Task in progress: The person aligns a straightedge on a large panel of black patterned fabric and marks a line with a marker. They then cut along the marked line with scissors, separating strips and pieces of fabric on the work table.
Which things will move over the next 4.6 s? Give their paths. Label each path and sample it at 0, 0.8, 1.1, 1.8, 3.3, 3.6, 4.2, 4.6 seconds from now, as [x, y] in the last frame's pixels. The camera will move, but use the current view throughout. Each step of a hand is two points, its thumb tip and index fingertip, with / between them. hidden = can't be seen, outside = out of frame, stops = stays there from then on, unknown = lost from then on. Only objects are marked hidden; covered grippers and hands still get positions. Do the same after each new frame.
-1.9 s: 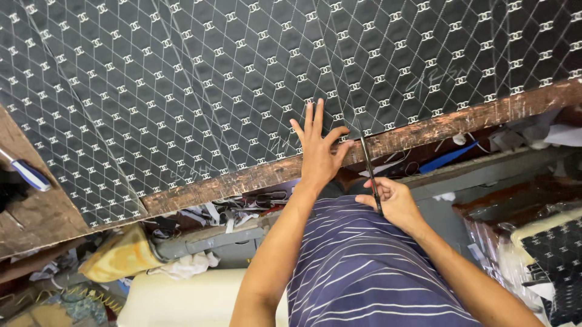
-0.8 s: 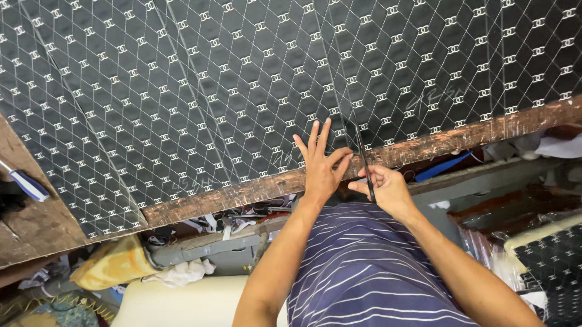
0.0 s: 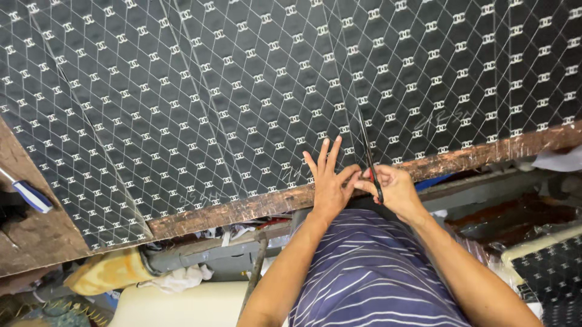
red and black scissors: [371, 161] [366, 128] [362, 101] [356, 68] outside outside outside outside
left hand: [358, 177]/[358, 171] [359, 178]/[360, 174] [361, 179]/[360, 173] [361, 182]/[361, 174] [362, 183]/[360, 181] stops
right hand: [357, 183]/[363, 177] [351, 147]/[357, 143] [347, 124]/[354, 122] [340, 92]/[349, 90] outside/[333, 1] outside outside outside

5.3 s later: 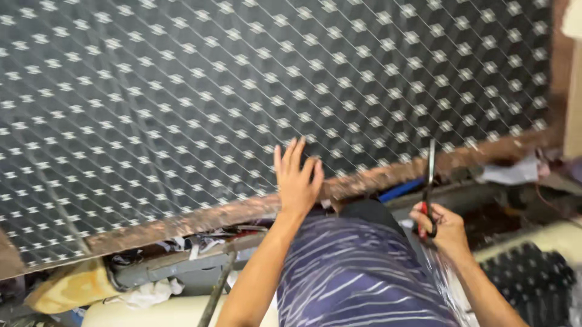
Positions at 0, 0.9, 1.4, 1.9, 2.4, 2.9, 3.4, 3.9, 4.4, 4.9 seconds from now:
red and black scissors: [429, 191] [410, 197] [410, 197] [406, 184] [404, 165] [403, 151] [402, 132] [396, 102] [392, 66] [387, 24]
left hand: [318, 164]/[314, 159] [390, 156]/[383, 128] [391, 158]/[384, 129] [391, 159]/[381, 128] [391, 162]/[383, 130] [388, 163]/[388, 135] [389, 165]/[387, 138] [390, 167]/[388, 140] [389, 170]/[390, 142] [391, 181]/[390, 144]
right hand: [413, 215]/[413, 208] [398, 219]/[402, 211] [397, 219]/[405, 213] [393, 205]/[400, 199] [391, 190]/[397, 185] [388, 173]/[394, 169] [386, 152]/[392, 148] [380, 122]/[387, 119] [375, 84]/[382, 84] [369, 46]/[378, 49]

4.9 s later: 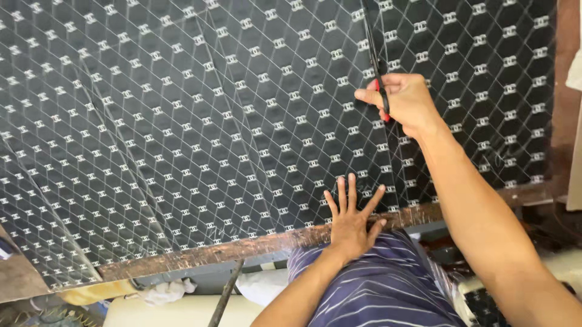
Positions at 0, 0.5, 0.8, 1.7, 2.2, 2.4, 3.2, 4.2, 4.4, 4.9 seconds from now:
red and black scissors: [377, 73] [374, 43] [369, 16] outside outside outside outside outside outside outside
left hand: [384, 222]/[383, 186] [388, 230]/[383, 191] [387, 235]/[384, 195] [387, 234]/[386, 197] [386, 205]/[379, 180] [369, 68]/[360, 48] outside outside stops
right hand: [359, 95]/[369, 95] [356, 69]/[367, 66] [350, 37]/[363, 37] outside/[358, 1] outside/[355, 6] outside/[365, 1] outside outside outside outside

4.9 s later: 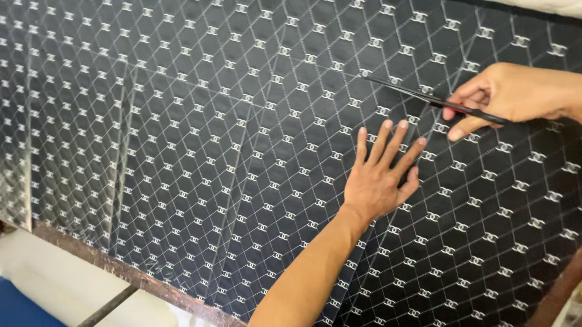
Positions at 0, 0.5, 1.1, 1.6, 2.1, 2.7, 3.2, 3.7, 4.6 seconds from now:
red and black scissors: [436, 101] [414, 93] [368, 76] [353, 71] [363, 63] [361, 123] [358, 122] [363, 129] [320, 121]
long black patterned fabric panel: [305, 191] [305, 191] [305, 191] [305, 191] [308, 200] [311, 207] stops
left hand: [415, 171]/[423, 139] [418, 169]/[427, 137] [420, 170]/[427, 137] [422, 169]/[429, 136] [425, 162]/[431, 128] [266, 143]/[256, 113] [265, 156]/[261, 125] stops
right hand: [456, 139]/[460, 122] [422, 129]/[422, 113] [375, 111]/[389, 93] [364, 106]/[373, 79] [381, 100]/[389, 65] [362, 160]/[377, 143] [370, 160]/[375, 138] [377, 165]/[377, 146] [328, 156]/[339, 139]

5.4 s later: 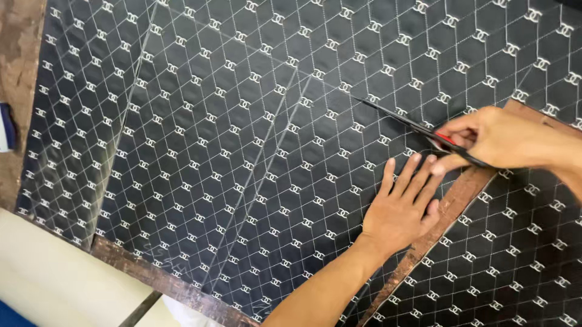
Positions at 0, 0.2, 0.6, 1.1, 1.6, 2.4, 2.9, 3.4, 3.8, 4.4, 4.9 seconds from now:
red and black scissors: [427, 133] [421, 128] [397, 116] [386, 106] [374, 99] [305, 63] [251, 36] [240, 30] [237, 31] [542, 222] outside
narrow fabric offcut strip: hidden hidden hidden hidden hidden hidden hidden hidden hidden [222, 100] outside
left hand: [435, 202]/[437, 168] [438, 202]/[441, 168] [442, 206]/[445, 171] [385, 176]/[398, 167] [315, 132]/[292, 97] [316, 134]/[295, 99] [316, 134]/[297, 99] [316, 134]/[298, 97] [316, 130]/[299, 94] [237, 131]/[231, 113] [160, 262]/[94, 267]
right hand: [443, 169]/[452, 146] [424, 165]/[433, 147] [396, 151]/[412, 138] [387, 145]/[401, 128] [371, 133]/[388, 118] [307, 100]/[328, 89] [259, 71]/[279, 64] [250, 64]/[265, 54] [242, 60]/[265, 48] [510, 219]/[543, 212] outside

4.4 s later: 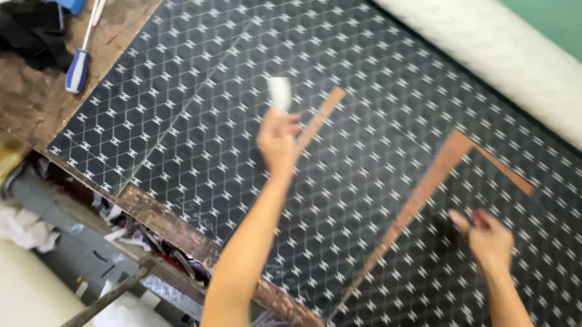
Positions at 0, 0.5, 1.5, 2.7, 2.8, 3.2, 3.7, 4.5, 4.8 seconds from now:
red and black scissors: [468, 221] outside outside outside outside outside outside outside outside
long black patterned fabric panel: [441, 263] [441, 263] [441, 263] [441, 263] [441, 263] [441, 263] [413, 263] [445, 291] [445, 291]
short black patterned fabric panel: [346, 195] [346, 195] [300, 200] outside stops
narrow fabric offcut strip: [280, 98] [95, 266] [129, 192] hidden hidden hidden hidden hidden hidden
left hand: [285, 121]/[283, 109] [189, 218]/[139, 205] [116, 208]/[120, 205] unknown
right hand: [451, 217]/[469, 216] outside outside outside outside outside outside outside outside

